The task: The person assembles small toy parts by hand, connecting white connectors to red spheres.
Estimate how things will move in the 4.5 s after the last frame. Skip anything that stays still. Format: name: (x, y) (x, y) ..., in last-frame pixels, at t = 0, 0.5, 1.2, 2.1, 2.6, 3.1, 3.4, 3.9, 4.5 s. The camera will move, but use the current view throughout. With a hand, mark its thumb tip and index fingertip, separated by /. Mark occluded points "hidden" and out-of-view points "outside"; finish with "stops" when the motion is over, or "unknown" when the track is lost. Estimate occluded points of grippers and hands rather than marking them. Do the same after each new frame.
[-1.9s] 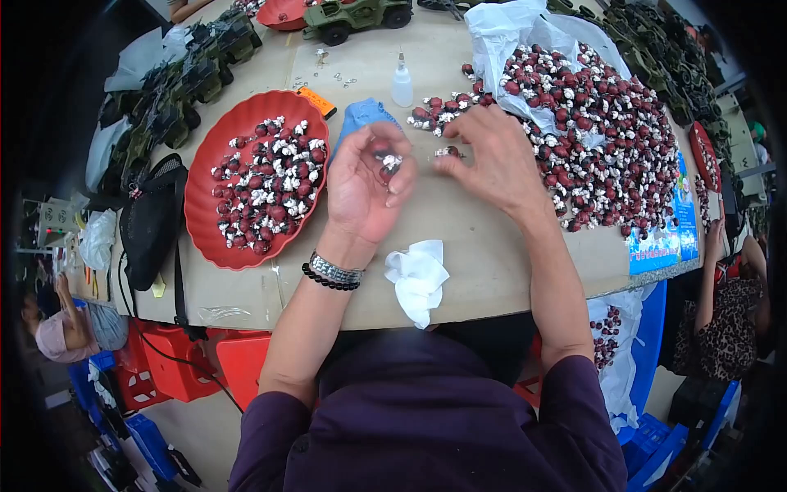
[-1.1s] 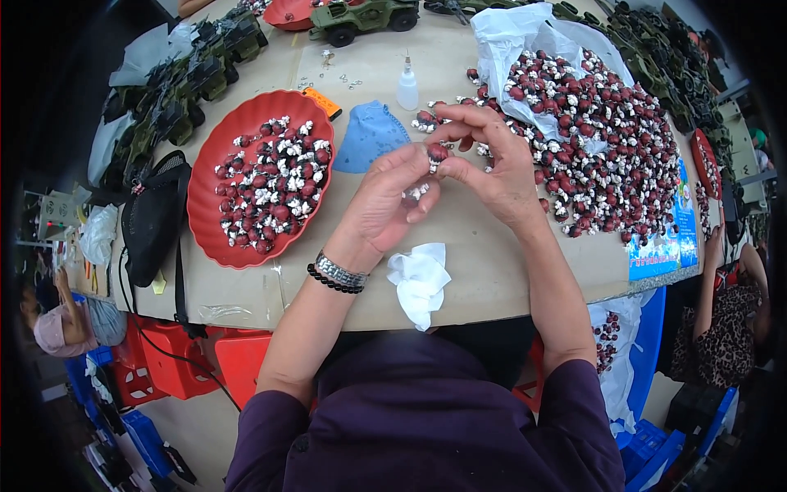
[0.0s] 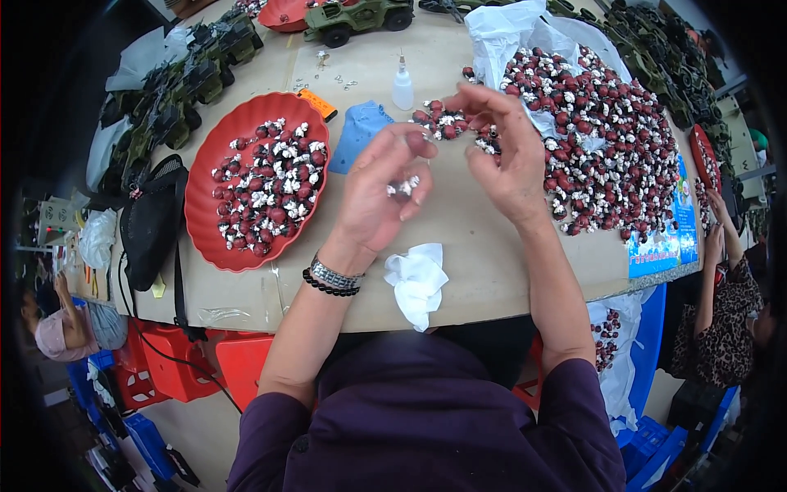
handful of red and white toy figures: (403, 187) (385, 179) (414, 197) (401, 172) stops
red and white toy figure: hidden (448, 142) (432, 153) (434, 148) (428, 155) (424, 156) (424, 158) (439, 155) (439, 159)
left hand: (401, 139)/(425, 130) (362, 125)/(398, 140) (422, 148)/(440, 148) (445, 167)/(419, 141) (447, 175)/(417, 155) (445, 175)/(415, 157) (443, 177)/(415, 157) (431, 158)/(424, 151) (428, 161)/(420, 153)
right hand: (468, 148)/(459, 95) (459, 151)/(452, 128) (444, 149)/(427, 126) (443, 148)/(440, 134) (438, 151)/(426, 140) (437, 155)/(423, 143) (438, 156)/(425, 143) (445, 145)/(434, 134) (446, 145)/(432, 138)

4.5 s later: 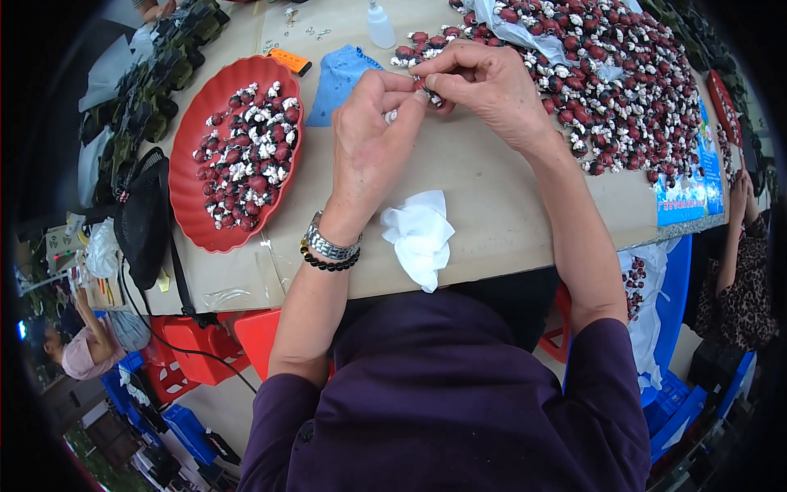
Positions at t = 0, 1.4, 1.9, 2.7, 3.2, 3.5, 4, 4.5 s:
handful of red and white toy figures: (391, 117) (394, 121) (393, 121) (384, 118) (397, 134) (394, 132) (392, 112) (396, 116)
red and white toy figure: (430, 95) (428, 104) (426, 102) (426, 94) (420, 90) (416, 85) (420, 89) (420, 100)
left hand: (417, 99)/(407, 92) (413, 103)/(404, 97) (414, 102)/(405, 97) (412, 93)/(403, 88) (405, 79)/(417, 66) (395, 81)/(395, 70) (452, 124)/(417, 45) (452, 133)/(427, 60)
right hand: (436, 77)/(420, 73) (427, 87)/(411, 83) (426, 85)/(411, 82) (428, 78)/(409, 73) (425, 74)/(421, 70) (411, 96)/(406, 71) (418, 101)/(417, 76) (422, 102)/(422, 83)

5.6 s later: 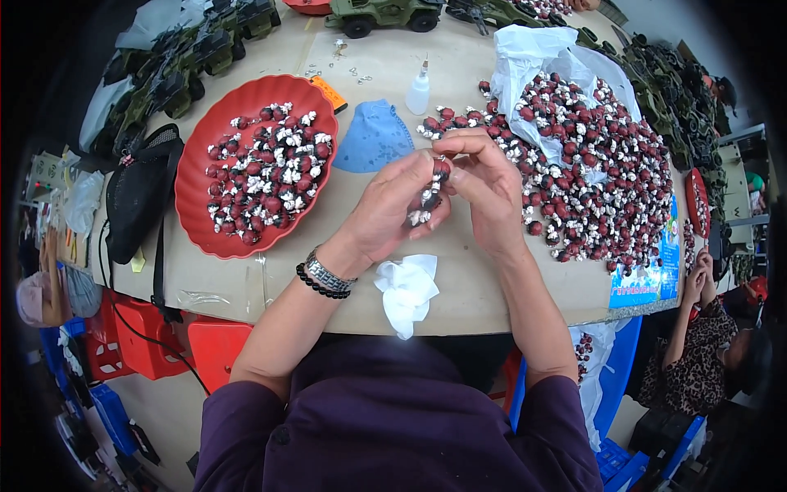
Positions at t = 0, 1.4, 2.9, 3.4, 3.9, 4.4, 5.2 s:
handful of red and white toy figures: (421, 214) (401, 190) (392, 177) (410, 193) (416, 202) (416, 203) (404, 178)
red and white toy figure: hidden hidden (457, 131) (436, 150) (441, 162) stops
left hand: (426, 150)/(454, 173) (392, 130)/(417, 167) (394, 134)/(404, 150) (426, 149)/(437, 157) (432, 157)/(450, 151) (435, 157)/(452, 148) (448, 178)/(422, 155)
right hand: (453, 173)/(442, 148) (485, 130)/(484, 120) (470, 145)/(468, 130) (454, 157)/(437, 127) (450, 162)/(442, 126) (454, 167)/(438, 125) (458, 162)/(448, 144)

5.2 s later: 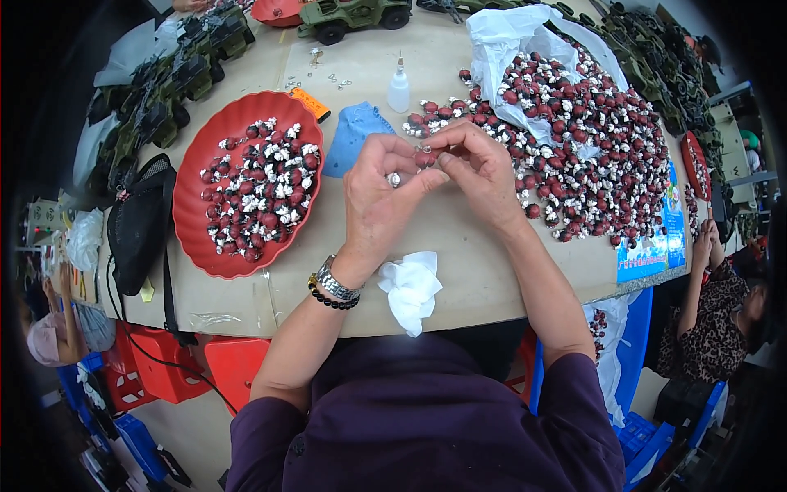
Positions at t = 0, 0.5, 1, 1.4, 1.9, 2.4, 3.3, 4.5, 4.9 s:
handful of red and white toy figures: (393, 180) (396, 179) (398, 179) (405, 201) (408, 206) (411, 210) (372, 177) (443, 198) (442, 186)
red and white toy figure: hidden hidden (451, 141) (442, 158) (437, 164) (433, 170) hidden hidden hidden
left hand: (437, 174)/(408, 155) (429, 174)/(416, 150) (396, 147)/(409, 145) (425, 158)/(427, 144) (422, 157)/(433, 156) (418, 154)/(437, 157) (350, 132)/(377, 139) (445, 141)/(459, 159) (443, 129)/(457, 153)
right hand: (446, 156)/(433, 140) (438, 150)/(431, 124) (449, 143)/(445, 124) (445, 157)/(438, 141) (422, 185)/(441, 148) (413, 197)/(440, 150) (437, 153)/(427, 129) (466, 165)/(464, 134) (447, 150)/(458, 124)

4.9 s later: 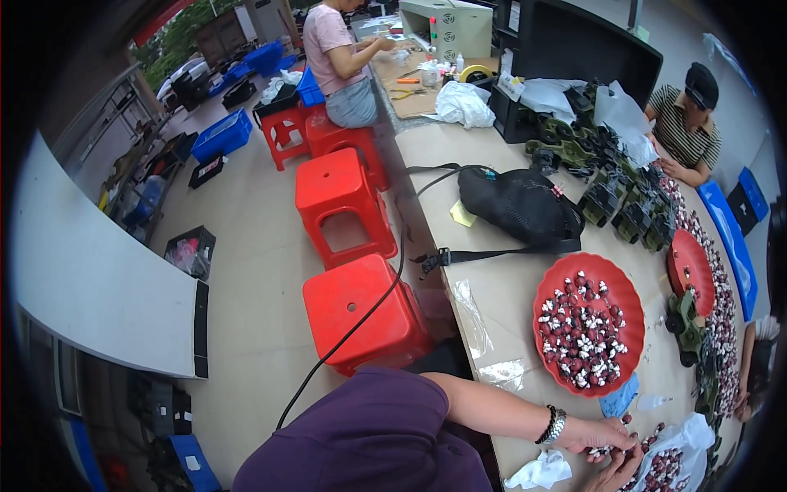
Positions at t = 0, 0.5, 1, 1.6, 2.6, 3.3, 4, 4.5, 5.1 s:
handful of red and white toy figures: (599, 453) (597, 457) (595, 440) (594, 443) (621, 413) (630, 362) hidden hidden hidden
red and white toy figure: hidden hidden (620, 440) (623, 441) (646, 395) hidden hidden hidden hidden
small bunch of red and white toy figures: hidden hidden hidden hidden hidden hidden (640, 456) (623, 456) (612, 457)
blue cloth: (619, 397) (619, 397) (619, 397) (619, 397) (619, 397) (622, 411) (635, 397) (634, 411) (634, 411)
left hand: (637, 439)/(620, 451) (634, 441)/(615, 455) (627, 429)/(620, 438) (627, 432)/(620, 440) (648, 393)/(645, 397) (636, 374)/(643, 361) (609, 421)/(622, 408) (629, 407)/(622, 445) (598, 458)/(618, 442)
right hand: (623, 446)/(635, 441) (620, 450)/(631, 442) (612, 437)/(632, 427) (608, 444)/(637, 435) (625, 442)/(650, 428) (607, 440)/(623, 431) (624, 444)/(638, 435) (605, 443)/(626, 432) (626, 449)/(641, 442)

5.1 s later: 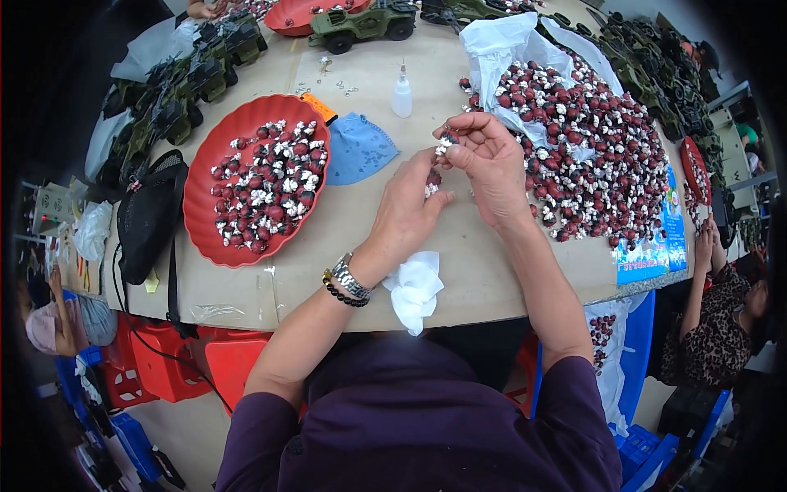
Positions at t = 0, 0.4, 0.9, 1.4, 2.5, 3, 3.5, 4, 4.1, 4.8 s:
red and white toy figure: (445, 144) (438, 153) (430, 161) (425, 163) (387, 182) hidden hidden hidden hidden hidden
red and white toy figure: hidden hidden hidden hidden (433, 172) (433, 162) (432, 162) (428, 153) stops
small bunch of red and white toy figures: (432, 184) (440, 211) stops
left hand: (448, 191)/(439, 157) (424, 163)/(432, 149) (421, 158)/(434, 164) (403, 145)/(438, 163) (397, 145)/(404, 144) (427, 162)/(428, 143) (425, 162)/(427, 143) (425, 159)/(419, 135) (423, 159)/(417, 134) (422, 161)/(423, 144)
right hand: (448, 151)/(450, 126) (437, 161)/(437, 134) (431, 173)/(430, 140) (426, 173)/(427, 147) (446, 176)/(437, 164) (439, 163)/(432, 155) (437, 164)/(430, 155) (443, 158)/(431, 146) (443, 157)/(431, 146) (439, 157)/(434, 154)

